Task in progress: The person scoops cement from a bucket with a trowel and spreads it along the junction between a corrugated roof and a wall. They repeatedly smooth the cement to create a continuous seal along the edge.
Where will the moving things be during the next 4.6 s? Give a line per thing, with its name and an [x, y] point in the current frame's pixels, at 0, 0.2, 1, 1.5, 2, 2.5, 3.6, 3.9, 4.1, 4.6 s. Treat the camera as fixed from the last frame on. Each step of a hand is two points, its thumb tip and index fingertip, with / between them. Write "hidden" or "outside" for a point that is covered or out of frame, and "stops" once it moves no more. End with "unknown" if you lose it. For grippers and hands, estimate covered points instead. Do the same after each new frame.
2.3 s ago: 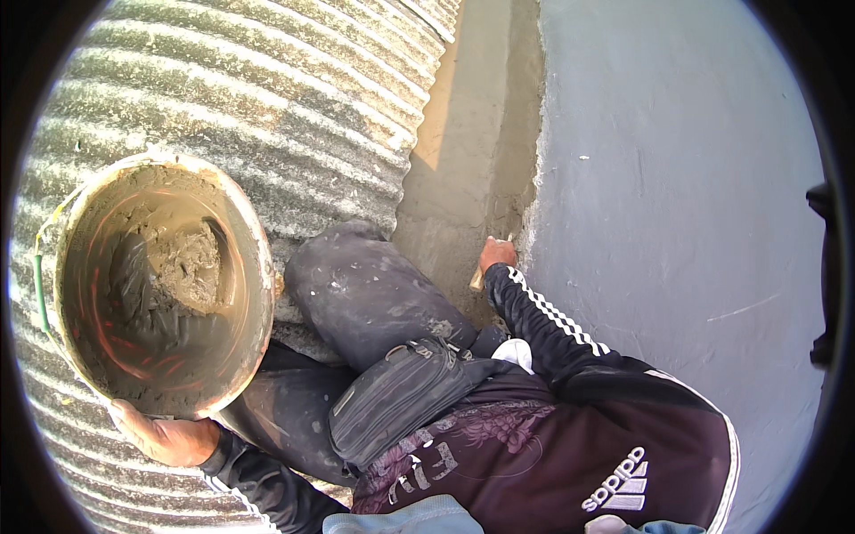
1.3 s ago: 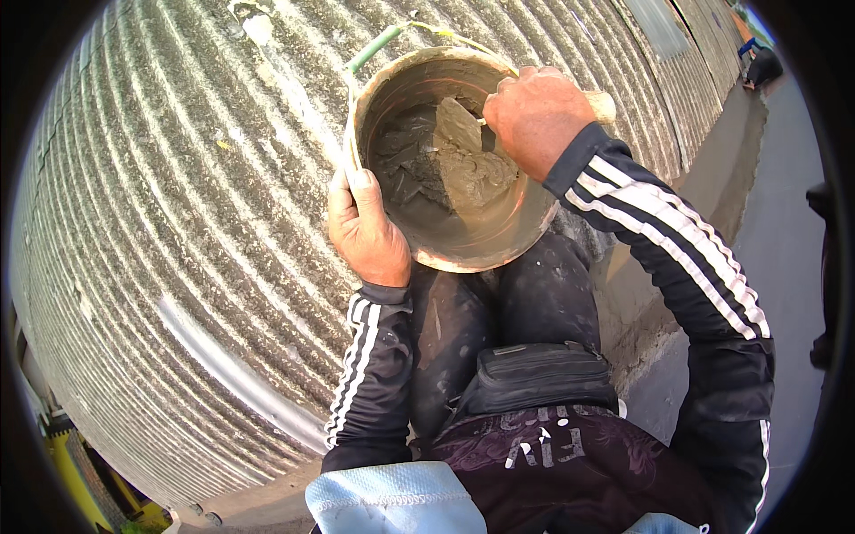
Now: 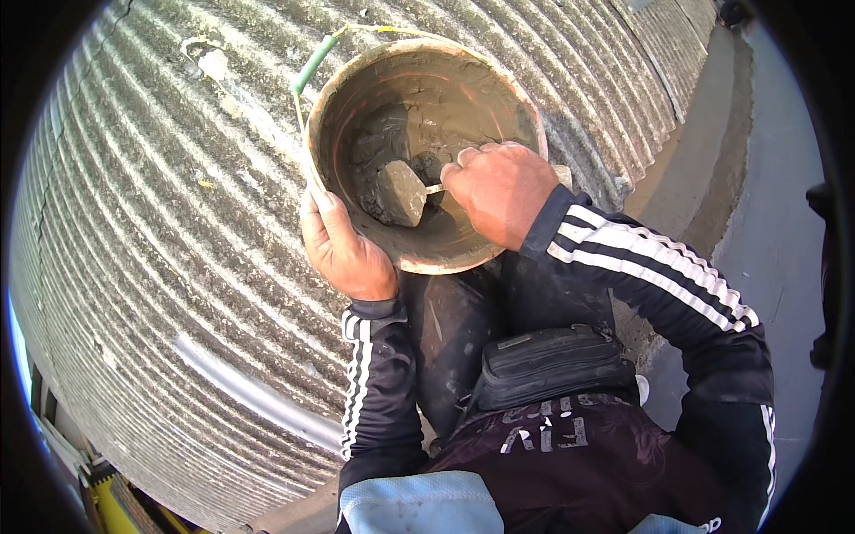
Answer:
trowel with wooden handle: [430, 190] [518, 177] [625, 328] [637, 333] [644, 326] [626, 334] [624, 339] [641, 323] [629, 337] [630, 322]
left hand: [322, 198]/[326, 174] [322, 204]/[322, 184] [325, 220]/[306, 191] [323, 222]/[304, 194] [327, 224]/[304, 196] [307, 223]/[292, 197] [318, 222]/[298, 194] [311, 218]/[297, 192] stops
right hand: [467, 194]/[467, 188] [540, 199]/[547, 175] [631, 309]/[627, 313] [644, 318]/[638, 322] [652, 310]/[647, 315] [634, 317]/[627, 322] [637, 321]/[629, 324] [646, 306]/[641, 311] [636, 317]/[631, 321] [641, 302]/[635, 305]

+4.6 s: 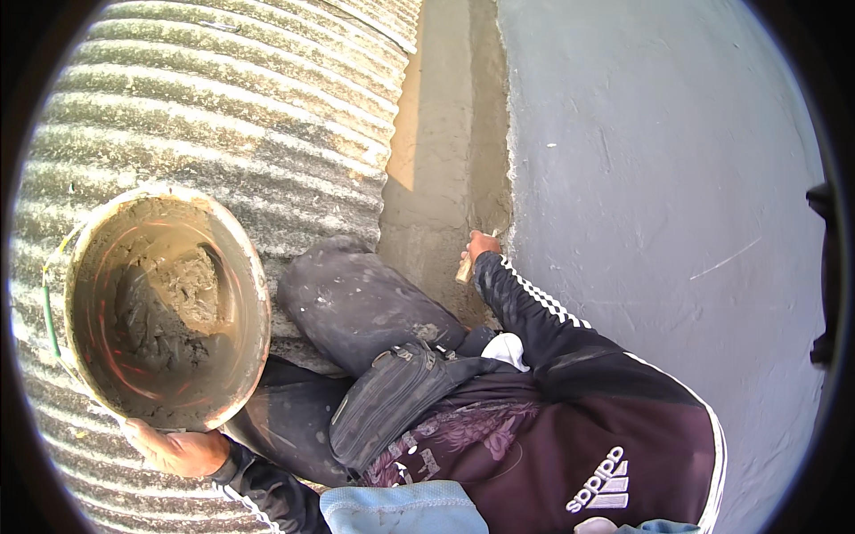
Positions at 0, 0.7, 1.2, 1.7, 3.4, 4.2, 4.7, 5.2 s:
orange cement bucket with green handle: [167, 307] [165, 312] [159, 316] [159, 321] [159, 321] [159, 321] [144, 316] [126, 355]
trowel with wooden handle: [472, 259] [341, 183] [176, 309] [223, 326] stops
yellow paintbrush: hidden hidden hidden hidden outside [370, 76] [433, 93] [410, 101]
left hand: [144, 422]/[123, 409] [131, 412]/[117, 396] [152, 397]/[127, 410] outside outside [349, 127]/[344, 129] [59, 312]/[32, 322] [83, 373]/[65, 380]
right hand: [469, 236]/[467, 241] [352, 218]/[360, 198] [227, 282]/[198, 269] [220, 242]/[194, 224] [341, 208]/[330, 187] [352, 122]/[338, 125] [438, 103]/[436, 106] [425, 103]/[423, 103]

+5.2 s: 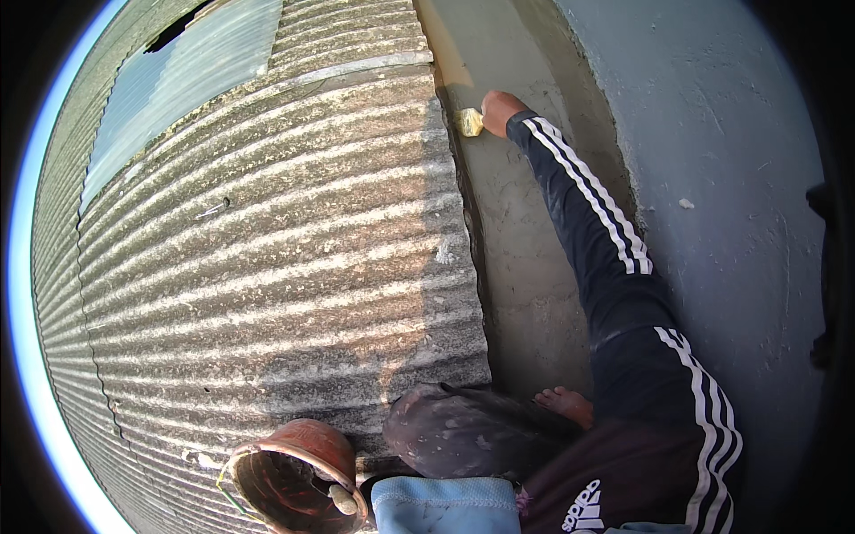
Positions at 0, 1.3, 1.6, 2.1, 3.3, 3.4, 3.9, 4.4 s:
orange cement bucket with green handle: [294, 478] [298, 477] [301, 475] [304, 478] [310, 483] stops
yellow paintbrush: [470, 121] [491, 240] [510, 313] [479, 124] [484, 98] [479, 77] [509, 158] [470, 109]
left hand: [264, 502]/[254, 502] [275, 525]/[267, 517] [274, 524]/[269, 516] [278, 527]/[272, 520] [285, 533]/[275, 527] stops
right hand: [489, 114]/[488, 113] [510, 235]/[510, 236] [525, 292]/[527, 293] [488, 108]/[484, 105] [484, 77]/[484, 70] [482, 61]/[481, 57] [505, 126]/[503, 127] [480, 94]/[476, 92]

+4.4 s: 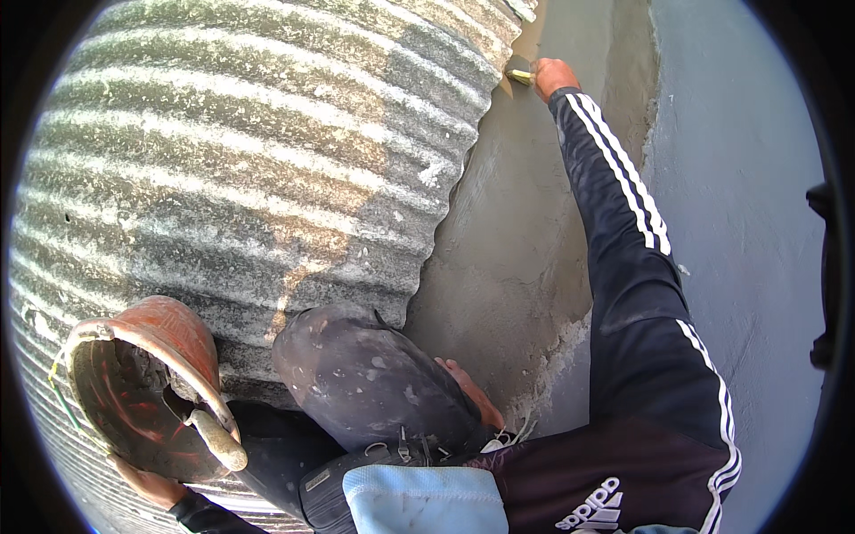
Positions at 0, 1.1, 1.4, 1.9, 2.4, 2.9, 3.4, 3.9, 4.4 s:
orange cement bucket with green handle: [151, 390] [153, 372] [151, 369] [148, 368] [156, 366] [160, 372] [156, 387] stops
yellow paintbrush: [521, 77] [465, 203] [467, 203] [451, 260] [529, 131] [499, 194] [559, 67] [552, 63] [504, 218]
left hand: [122, 461]/[110, 447] [119, 446]/[107, 429] [116, 441]/[107, 422] [118, 441]/[107, 424] [127, 447]/[110, 428] [131, 452]/[113, 435] [129, 457]/[113, 445] stops
right hand: [542, 75]/[536, 71] [485, 197]/[483, 198] [491, 190]/[490, 196] [476, 228]/[477, 232] [541, 137]/[538, 133] [516, 173]/[514, 176] [577, 76]/[572, 70] [570, 70]/[563, 62] [530, 193]/[519, 182]

